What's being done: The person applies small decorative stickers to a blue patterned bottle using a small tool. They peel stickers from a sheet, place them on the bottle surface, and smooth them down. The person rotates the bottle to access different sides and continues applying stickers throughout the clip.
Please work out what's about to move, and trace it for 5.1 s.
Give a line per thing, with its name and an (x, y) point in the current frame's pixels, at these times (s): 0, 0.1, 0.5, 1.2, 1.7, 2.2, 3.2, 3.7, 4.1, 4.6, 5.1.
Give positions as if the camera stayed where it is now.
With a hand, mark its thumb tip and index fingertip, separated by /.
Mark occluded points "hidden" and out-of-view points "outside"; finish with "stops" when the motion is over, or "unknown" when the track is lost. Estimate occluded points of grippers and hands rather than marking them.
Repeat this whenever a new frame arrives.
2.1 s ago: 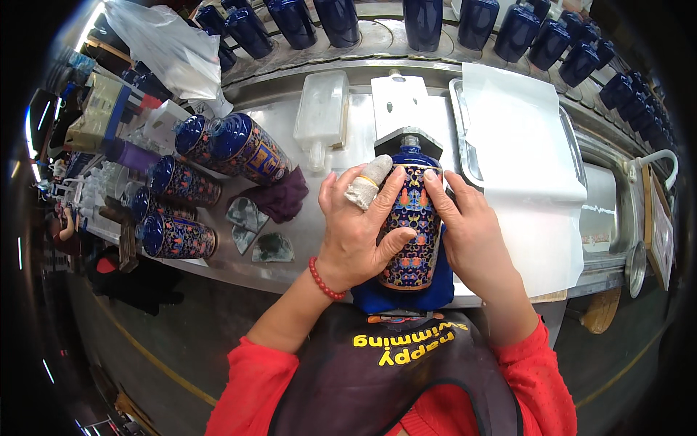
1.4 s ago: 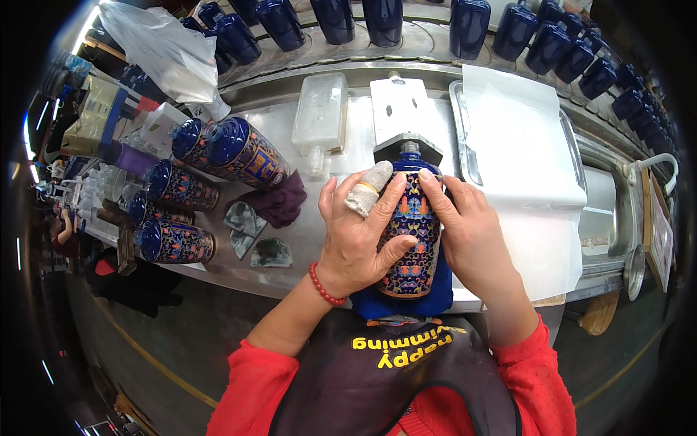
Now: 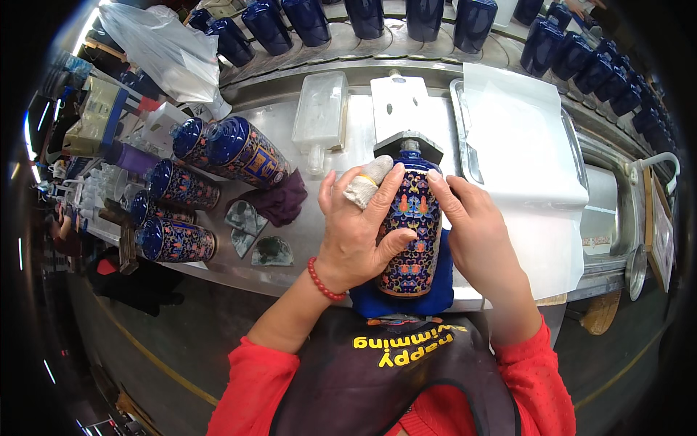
black scraper tool: hidden (453, 197) (452, 196) (454, 192) hidden hidden hidden hidden hidden (486, 199) (451, 153)
left hand: (419, 240)/(400, 171) (418, 242)/(400, 173) (418, 242)/(401, 173) (416, 238)/(399, 175) (409, 221)/(409, 179) (410, 229)/(407, 189) (404, 175)/(401, 164) (402, 173)/(400, 163) (403, 173)/(398, 163) (405, 169)/(396, 157) (398, 190)/(389, 173)
right hand: (453, 222)/(428, 177) (457, 225)/(428, 181) (454, 221)/(424, 182) (455, 212)/(427, 176) (475, 215)/(457, 174) (476, 215)/(459, 177) (478, 215)/(465, 181) (478, 215)/(464, 182) (476, 216)/(463, 183) (482, 204)/(482, 173) (442, 151)/(439, 136)

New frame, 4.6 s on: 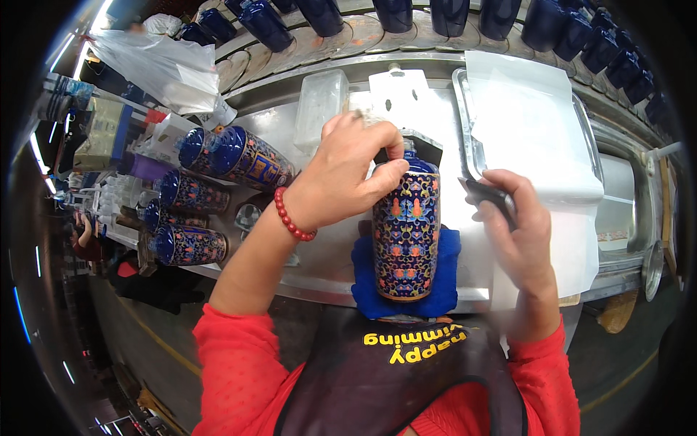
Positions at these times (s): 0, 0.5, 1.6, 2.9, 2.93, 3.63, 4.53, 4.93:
black scraper tool: (488, 198) (446, 151) (446, 163) (445, 164) (445, 164) (451, 168) (466, 183) (474, 191)
left hand: (399, 169)/(390, 158) (394, 191)/(385, 174) (408, 234)/(403, 198) (410, 236)/(405, 198) (410, 236)/(405, 198) (408, 243)/(400, 191) (395, 269)/(350, 179) (413, 256)/(396, 171)
right hand: (484, 204)/(482, 171) (436, 150)/(432, 133) (422, 178)/(425, 160) (418, 178)/(429, 160) (418, 177)/(428, 160) (433, 177)/(433, 158) (415, 203)/(409, 190) (462, 192)/(465, 179)

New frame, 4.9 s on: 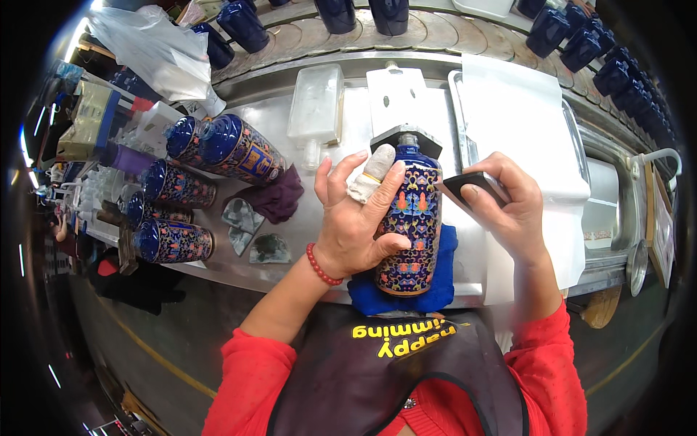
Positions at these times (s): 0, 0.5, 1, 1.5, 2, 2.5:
black scraper tool: (475, 187) (469, 196) (441, 163) (462, 190) (461, 187) (466, 213)
left hand: (416, 250)/(398, 166) (424, 264)/(401, 168) (404, 290)/(359, 199) (412, 298)/(391, 219) (432, 289)/(411, 202) (414, 292)/(391, 220)
right hand: (463, 188)/(466, 175) (461, 198)/(463, 186) (414, 178)/(422, 166) (446, 200)/(447, 186) (448, 193)/(452, 178) (451, 221)/(454, 205)

